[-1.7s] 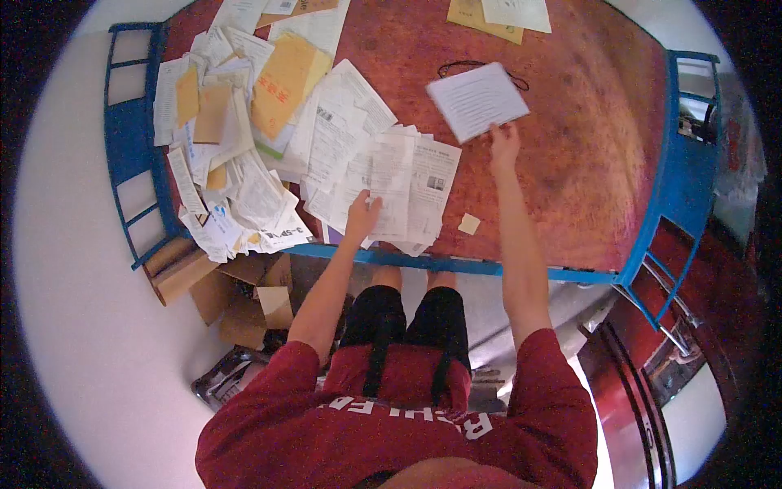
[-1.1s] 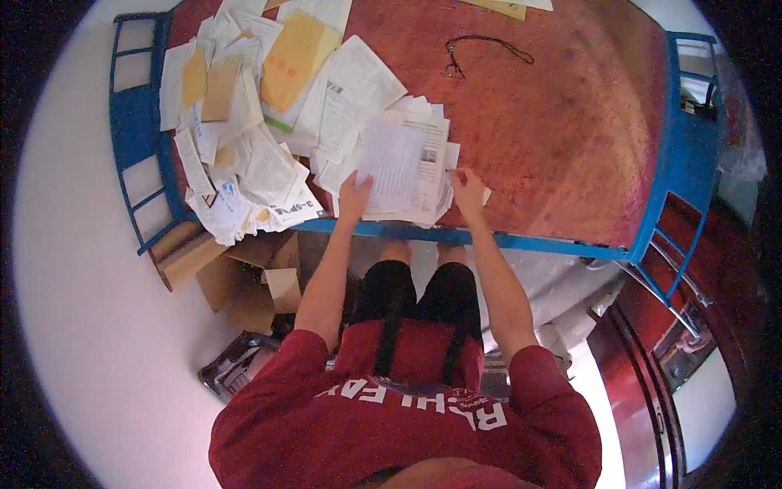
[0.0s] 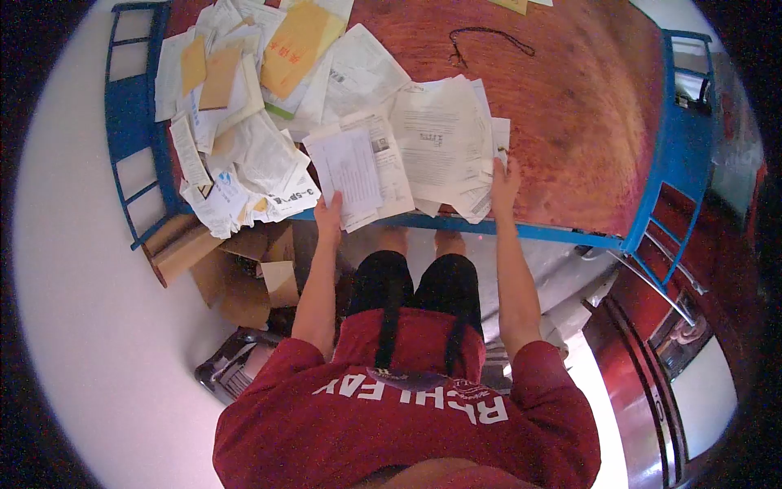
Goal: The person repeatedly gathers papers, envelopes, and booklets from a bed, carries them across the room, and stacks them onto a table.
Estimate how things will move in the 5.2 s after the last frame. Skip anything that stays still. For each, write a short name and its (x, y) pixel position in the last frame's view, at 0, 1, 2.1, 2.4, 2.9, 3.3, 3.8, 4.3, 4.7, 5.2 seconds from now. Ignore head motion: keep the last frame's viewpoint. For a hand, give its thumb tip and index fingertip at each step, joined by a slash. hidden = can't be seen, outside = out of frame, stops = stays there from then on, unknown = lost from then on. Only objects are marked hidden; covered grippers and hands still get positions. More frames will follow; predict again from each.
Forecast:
stack of printed papers: (364, 171) (394, 168) (422, 165) (366, 158) (363, 168) (374, 167) (364, 163) (476, 225) (544, 370) (547, 413)
small white lined sheet: (346, 171) (383, 164) hidden hidden hidden hidden hidden hidden hidden hidden
bundle of printed worksheets: hidden hidden (471, 123) (460, 134) (454, 126) (455, 126) (482, 169) (534, 271) (538, 359) (505, 416)
papers with round diagram on top: hidden hidden (479, 119) (474, 122) (466, 116) (467, 116) (502, 153) (513, 179) (520, 199) (520, 199)
left hand: (340, 193)/(337, 188) (368, 182)/(364, 177) (392, 172)/(390, 170) (344, 178)/(341, 171) (342, 190)/(342, 186) (348, 186)/(347, 178) (338, 185)/(337, 178) (422, 213)/(424, 200) (524, 334)/(526, 324) (548, 383)/(549, 375)
right hand: (497, 162)/(499, 158) (461, 161)/(471, 161) (453, 180)/(457, 176) (471, 183)/(481, 183) (443, 174)/(457, 176) (444, 177)/(452, 182) (502, 217)/(498, 213) (526, 319)/(521, 309) (505, 386)/(508, 380) (476, 421)/(477, 417)

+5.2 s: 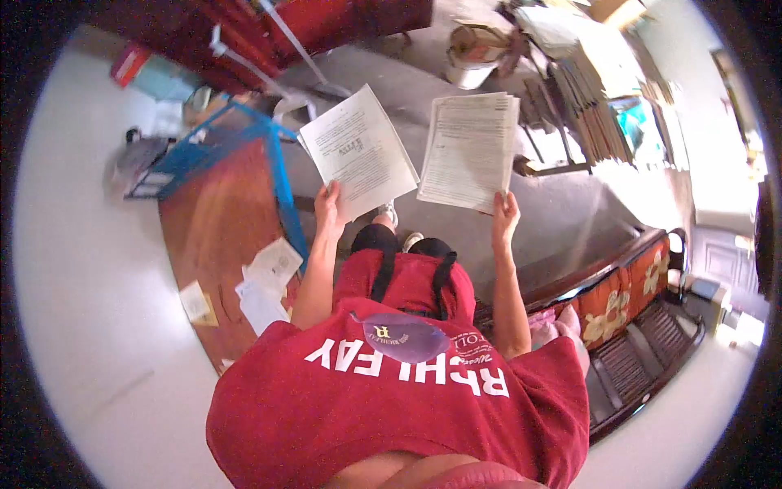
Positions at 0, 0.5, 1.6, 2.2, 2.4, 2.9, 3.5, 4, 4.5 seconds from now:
stack of printed papers: (359, 153) (461, 79) (546, 11) (561, 17) (563, 20) (572, 25) hidden hidden hidden
bundle of printed worksheets: (469, 152) (495, 98) (557, 46) (564, 48) (561, 50) hidden hidden hidden hidden
left hand: (336, 182)/(338, 177) (421, 95)/(422, 94) (518, 4)/(519, 3) (538, 10)/(539, 10) (536, 12)/(535, 8) (547, 61)/(548, 66) (490, 215)/(484, 217) (422, 314)/(418, 308) (338, 332)/(337, 326)
right hand: (498, 194)/(495, 192) (492, 133)/(488, 132) (540, 58)/(545, 60) (542, 43)/(553, 52) (539, 44)/(548, 54) (533, 106)/(532, 105) (440, 205)/(445, 203) (393, 297)/(399, 295) (332, 277)/(336, 276)

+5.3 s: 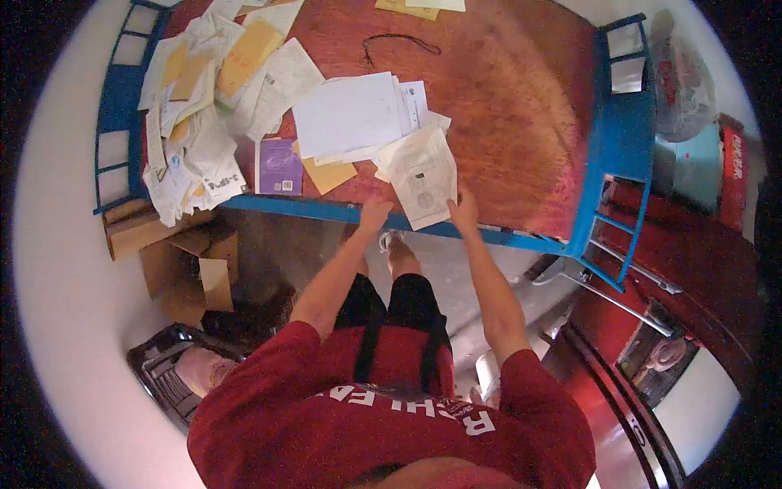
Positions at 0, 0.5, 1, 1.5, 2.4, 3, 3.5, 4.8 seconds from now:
papers with round diagram on top: (423, 180) (406, 190) (337, 139) (344, 124) (356, 160) (401, 148) (395, 144) (487, 368)
left hand: (389, 202)/(389, 205) (394, 204)/(392, 202) (341, 165)/(345, 167) (353, 168)/(354, 164) (343, 176)/(343, 180) (350, 107)/(345, 89) (354, 122)/(350, 115) (474, 364)/(490, 346)
right hand: (448, 199)/(456, 188) (436, 208)/(441, 206) (370, 127)/(368, 119) (362, 99)/(364, 71) (398, 171)/(401, 163) (392, 184)/(402, 183) (376, 190)/(386, 184) (459, 407)/(464, 402)

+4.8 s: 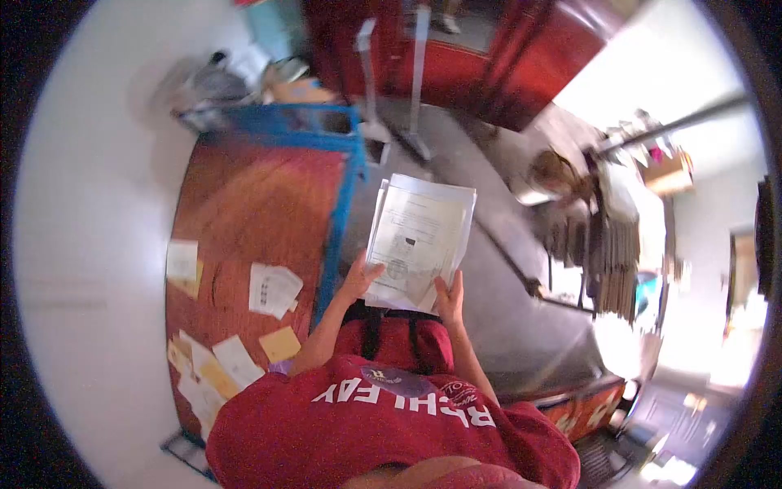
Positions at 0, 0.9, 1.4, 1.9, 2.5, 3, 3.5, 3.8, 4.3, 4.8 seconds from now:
papers with round diagram on top: (418, 242) (565, 274) (600, 213) (612, 185) (611, 190) (624, 191) (624, 195) (624, 195) hidden hidden
left hand: (384, 268)/(377, 249) (568, 235)/(572, 233) (604, 188)/(603, 187) (619, 170)/(617, 167) (620, 171)/(619, 170) (630, 182)/(631, 183) (621, 247)/(618, 250) (590, 284)/(585, 285) (508, 322)/(503, 319) (425, 385)/(422, 379)
right hand: (438, 278)/(446, 268) (566, 288)/(570, 299) (614, 229)/(617, 235) (614, 213)/(619, 216) (603, 210)/(607, 213) (614, 209)/(610, 213) (607, 255)/(605, 254) (573, 286)/(573, 284) (489, 317)/(491, 316) (414, 363)/(415, 362)

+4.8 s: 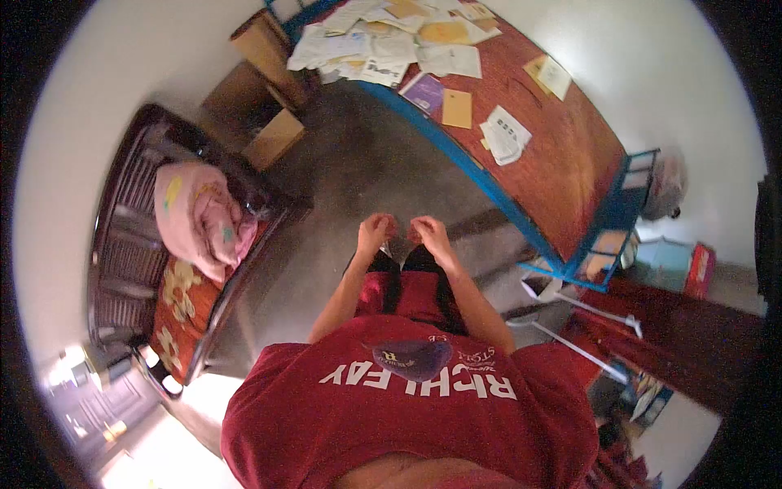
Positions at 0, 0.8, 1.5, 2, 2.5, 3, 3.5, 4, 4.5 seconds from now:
creased sheet with row of pictures: (505, 134) (505, 134) (506, 134) (503, 136) (504, 148) (530, 159) (515, 216) (435, 306) (401, 355)
left hand: (386, 218)/(392, 218) (472, 141)/(473, 147) (493, 141)/(490, 144) (493, 141)/(487, 143) (499, 140)/(490, 130) (523, 140)/(521, 134) (527, 191)/(522, 189) (470, 291)/(469, 287) (441, 354)/(441, 348)
right hand: (415, 222)/(412, 222) (503, 182)/(498, 182) (513, 148)/(517, 147) (516, 138)/(524, 130) (517, 152)/(518, 154) (545, 172)/(548, 174) (517, 235)/(516, 241) (405, 323)/(406, 325) (367, 368)/(366, 365)

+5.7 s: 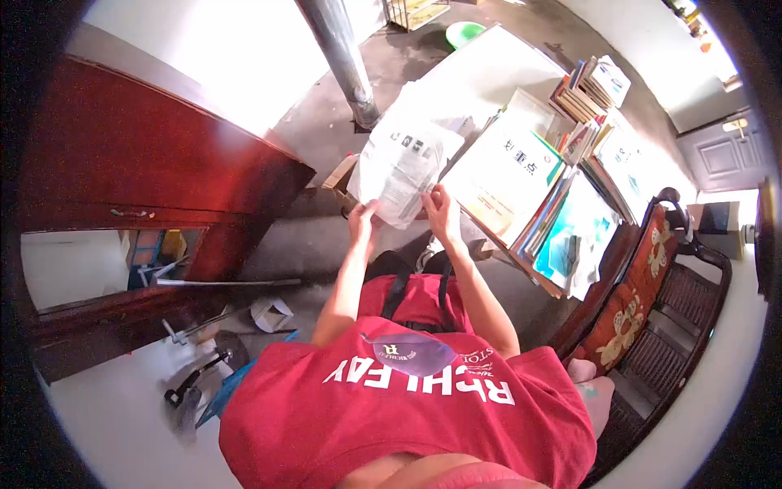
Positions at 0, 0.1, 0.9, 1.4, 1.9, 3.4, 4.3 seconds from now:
creased sheet with row of pictures: (406, 169) (398, 153) (420, 123) (420, 123) (420, 123) hidden hidden
left hand: (376, 201)/(377, 197) (378, 186)/(377, 182) (400, 159)/(402, 159) (486, 186)/(491, 192) (499, 378)/(496, 380) outside outside
right hand: (425, 196)/(428, 188) (422, 191)/(426, 179) (466, 170)/(461, 169) (481, 239)/(476, 235) (474, 392)/(476, 386) outside outside

